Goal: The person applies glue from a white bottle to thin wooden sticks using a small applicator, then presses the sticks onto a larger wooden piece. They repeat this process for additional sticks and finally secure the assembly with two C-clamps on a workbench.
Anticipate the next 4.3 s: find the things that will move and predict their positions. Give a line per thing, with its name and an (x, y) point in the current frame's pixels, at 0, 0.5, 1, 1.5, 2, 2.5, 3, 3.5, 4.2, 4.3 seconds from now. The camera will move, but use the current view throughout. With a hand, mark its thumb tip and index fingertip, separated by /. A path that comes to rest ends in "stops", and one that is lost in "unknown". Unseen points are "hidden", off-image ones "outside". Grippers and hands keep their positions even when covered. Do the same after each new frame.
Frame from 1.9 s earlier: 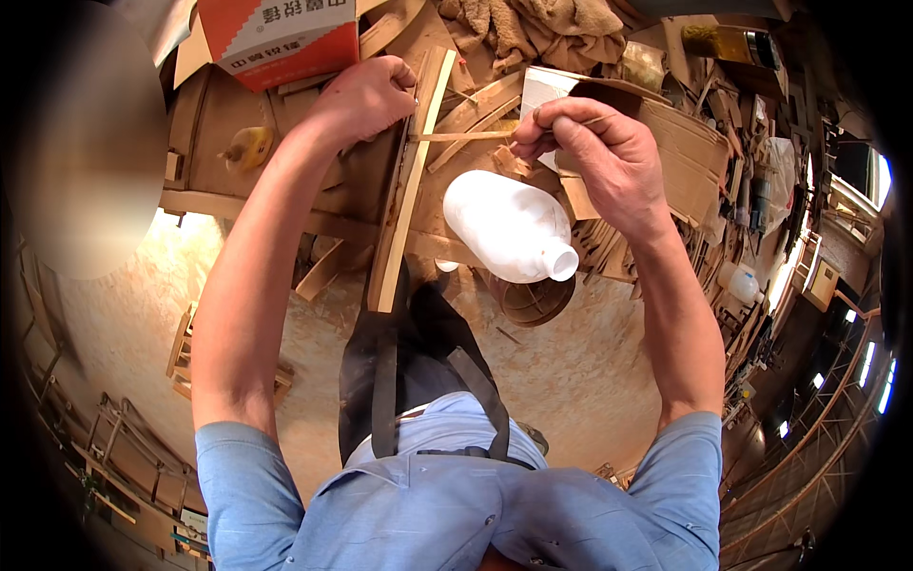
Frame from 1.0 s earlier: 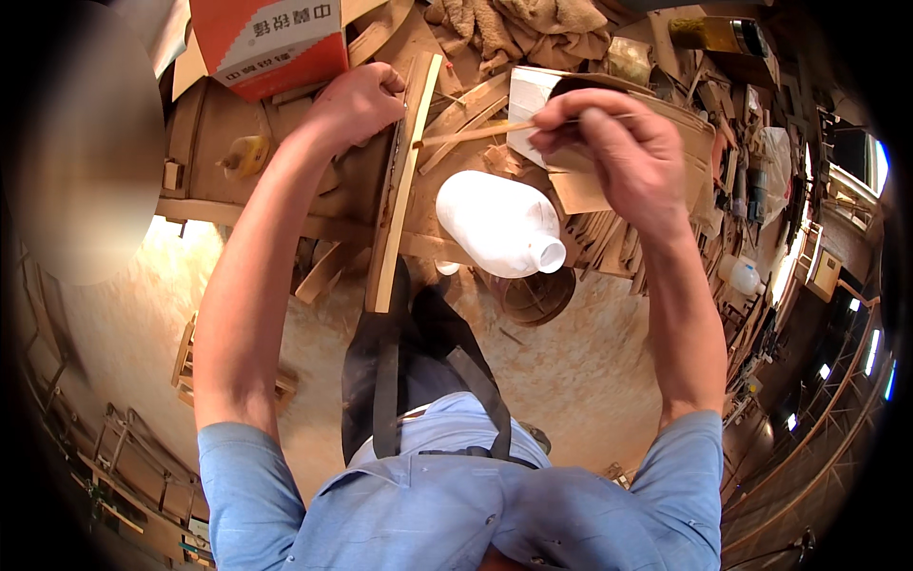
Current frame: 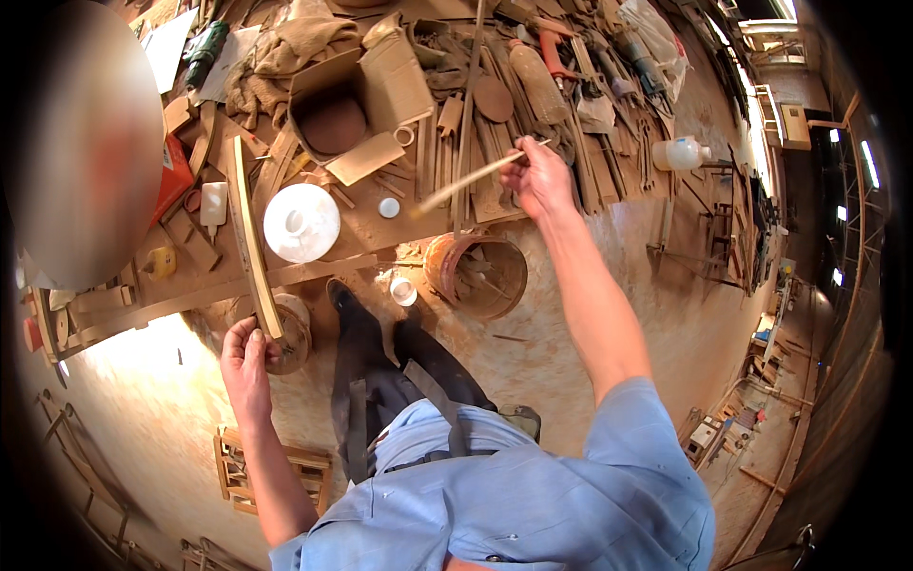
thin wooden applicator stick: (478, 174) (478, 155) stops
large white glue bottle: (301, 223) (301, 223) (301, 223) (309, 220) (310, 219) (311, 215) (323, 206) (316, 212) (315, 214) (310, 218)
left hand: (255, 329)/(255, 321) (275, 363)/(274, 355) (303, 293)/(251, 256) (332, 241)/(268, 203) (337, 236)/(275, 200) (333, 235)/(274, 202) (350, 229)/(289, 193) (345, 232)/(288, 190) stops
right hand: (528, 139)/(519, 145) (533, 166)/(523, 176) (385, 218)/(387, 199) (322, 233)/(314, 195) (320, 229)/(317, 202) (327, 226)/(323, 188) (328, 224)/(341, 188) (318, 236)/(315, 196) (324, 232)/(326, 200) (322, 233)/(315, 203)

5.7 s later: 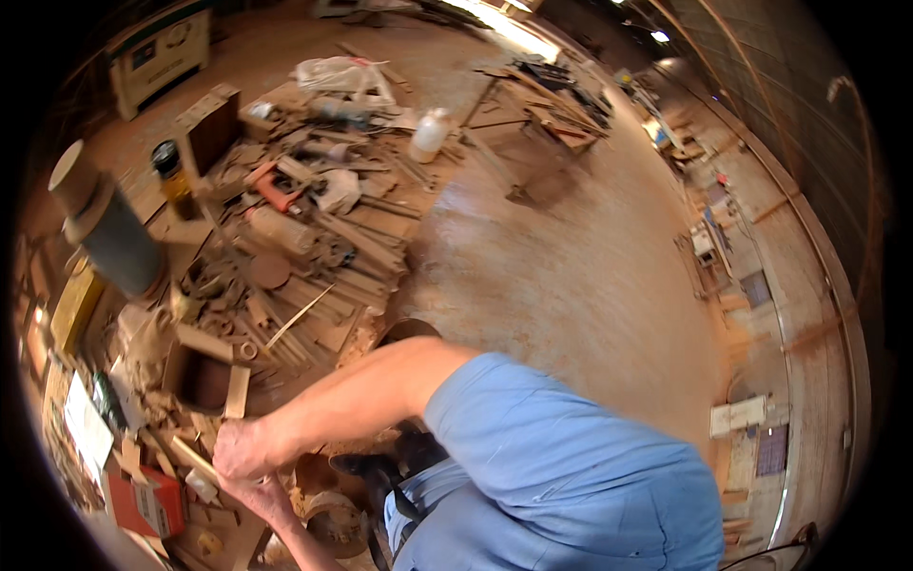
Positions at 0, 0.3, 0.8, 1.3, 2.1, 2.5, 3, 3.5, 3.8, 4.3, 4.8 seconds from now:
large white glue bottle: hidden (243, 479) (223, 470) (244, 457) stops
glued wooden strip assembly: (193, 457) (193, 457) (193, 457) (193, 457) (250, 514) (334, 566) (461, 467) (543, 434) (586, 384) (634, 318) (649, 276)
left hand: (258, 459)/(223, 455) (245, 444)/(230, 439) (239, 463)/(204, 456) (270, 539)/(262, 534) (300, 521)/(308, 525) outside (456, 535)/(440, 537) (486, 509)/(481, 502) (524, 462)/(527, 449) (603, 355)/(600, 339) (633, 294)/(637, 272)
right hand: (243, 467)/(240, 460) (235, 464)/(233, 462) (236, 481)/(221, 451) (407, 402)/(407, 393) (475, 367)/(469, 363) (419, 464)/(400, 454) (460, 375)/(435, 390) (566, 360)/(546, 361) (605, 332)/(592, 330) (648, 291)/(637, 294) (653, 281)/(642, 284)

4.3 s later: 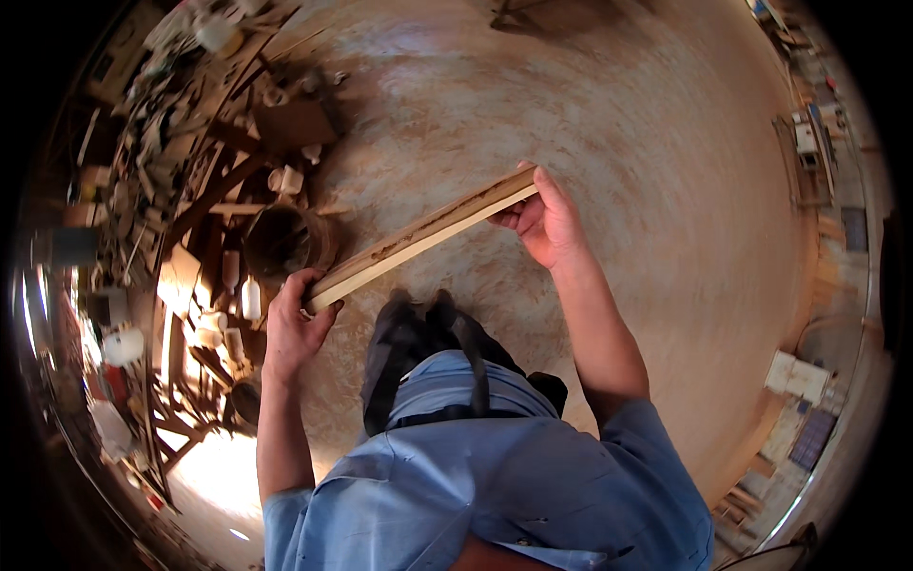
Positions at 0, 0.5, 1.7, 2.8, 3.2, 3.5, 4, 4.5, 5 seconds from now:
glued wooden strip assembly: (421, 238) (525, 141) (627, 32) outside outside outside outside outside outside
left hand: (334, 304)/(318, 276) (497, 170)/(505, 119) (633, 32)/(636, 23) outside outside outside outside outside outside
right hand: (543, 166)/(516, 171) (621, 147)/(594, 150) (669, 45)/(656, 45) outside outside outside outside outside outside

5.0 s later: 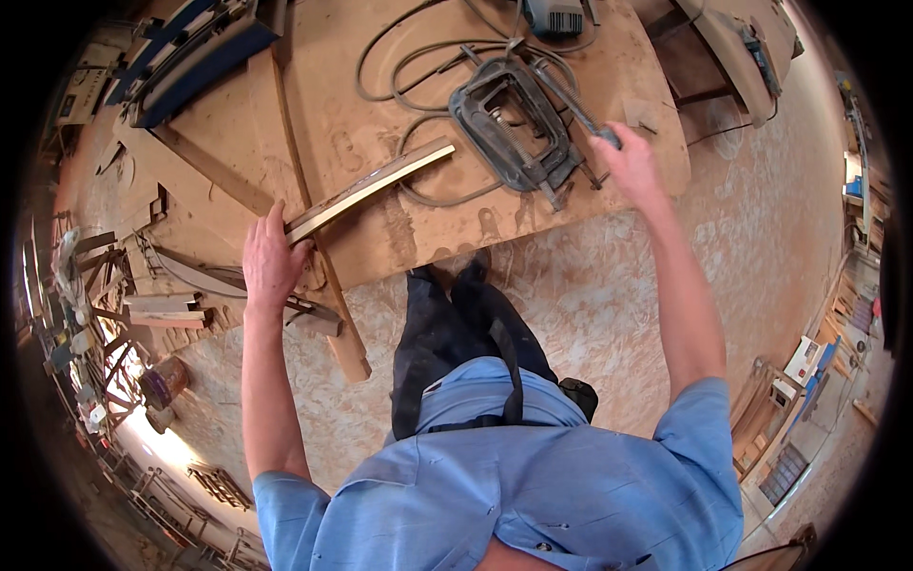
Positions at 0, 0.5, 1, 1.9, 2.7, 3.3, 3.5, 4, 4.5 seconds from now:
dark C-clamp with rusty screw: (566, 103) (418, 191) (367, 225) (363, 222) (347, 236) (335, 247) (331, 248) (331, 246) (348, 233)
left hand: (299, 241)/(279, 205) (420, 246)/(439, 223) (389, 249)/(395, 242) (388, 244)/(393, 240) (369, 257)/(376, 253) (357, 268)/(363, 261) (352, 269)/(360, 262) (353, 268)/(361, 261) (372, 257)/(380, 250)
right hand: (597, 138)/(606, 128) (540, 245)/(510, 253) (464, 255)/(441, 272) (474, 283)/(451, 291) (454, 330)/(452, 311) (457, 305)/(441, 307) (458, 309)/(452, 296) (454, 325)/(454, 304) (458, 318)/(454, 299)

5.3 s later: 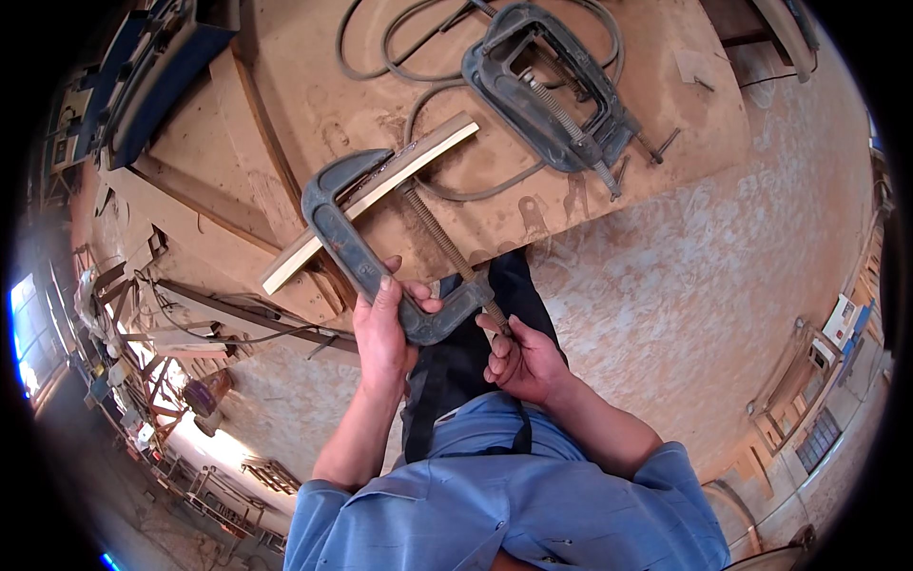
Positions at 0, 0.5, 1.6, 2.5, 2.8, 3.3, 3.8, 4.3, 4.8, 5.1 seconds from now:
glued wooden strip assembly: (369, 197) (369, 197) (369, 197) (369, 197) (369, 197) (367, 199) (354, 201) (343, 223) (349, 181) (359, 175)
dark C-clamp with rusty screw: (357, 251) (353, 253) (353, 253) (355, 253) (355, 255) (355, 251) (324, 253) (294, 275) (315, 235) (328, 228)
left hand: (384, 274)/(395, 262) (379, 276)/(391, 263) (381, 279)/(392, 264) (384, 278)/(395, 265) (383, 279)/(396, 265) (385, 277)/(393, 262) (362, 302)/(367, 271) (336, 333)/(344, 294) (325, 268)/(342, 254) (338, 254)/(351, 244)
right hand: (517, 319)/(485, 320) (504, 330)/(479, 339) (507, 312)/(476, 311) (513, 284)/(488, 315) (509, 281)/(488, 313) (534, 269)/(513, 291) (634, 110)/(642, 94) (583, 90)/(595, 73) (583, 92)/(607, 76) (589, 99)/(607, 98)

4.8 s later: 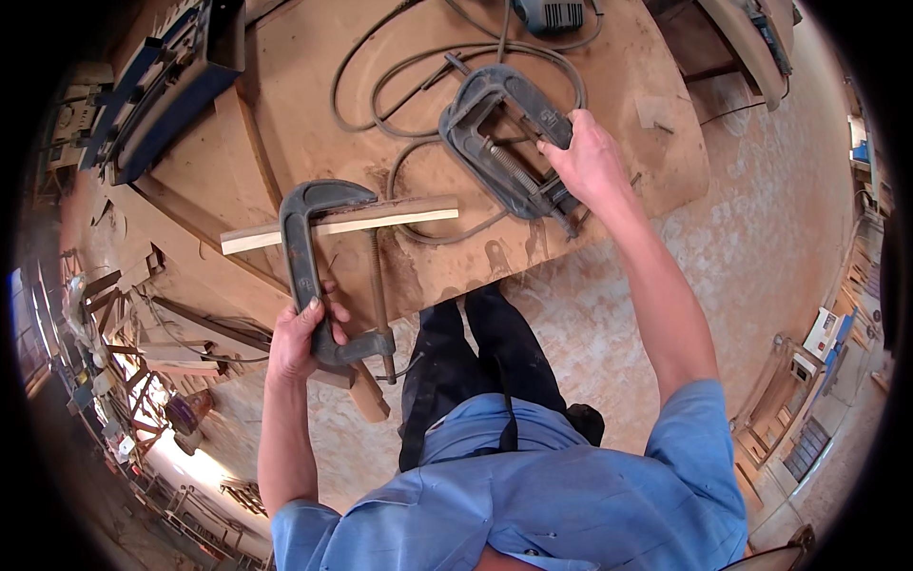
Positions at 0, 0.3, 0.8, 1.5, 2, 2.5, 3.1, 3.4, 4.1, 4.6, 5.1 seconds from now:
glued wooden strip assembly: (340, 223) (348, 217) (355, 216) (353, 217) (325, 226) (327, 228) (369, 204) (356, 211) (370, 211) (379, 214) (377, 215)
dark C-clamp with rusty screw: (308, 268) (320, 263) (328, 259) (330, 258) (271, 264) (265, 253) (316, 253) (321, 262) (317, 193) (334, 191) (322, 197)
gray C-clamp with silver screw: (534, 121) (546, 127) (495, 237) (565, 233) (637, 246) (629, 262) (552, 244) (553, 239) (498, 267) (442, 271) (463, 248)
left hand: (317, 298)/(331, 286) (328, 286)/(339, 278) (343, 289)/(333, 280) (323, 255)/(338, 270) (262, 285)/(280, 269) (246, 263)/(276, 260) (300, 245)/(321, 259) (305, 250)/(325, 266) (342, 174)/(319, 196) (357, 180)/(331, 175) (287, 226)/(269, 198)
right hand: (546, 145)/(569, 128) (548, 155)/(565, 152) (494, 256)/(489, 265) (568, 247)/(552, 249) (643, 256)/(622, 251) (634, 276)/(612, 270) (557, 252)/(538, 250) (550, 256)/(535, 254) (524, 291)/(517, 282) (465, 283)/(459, 259) (489, 266)/(487, 263)

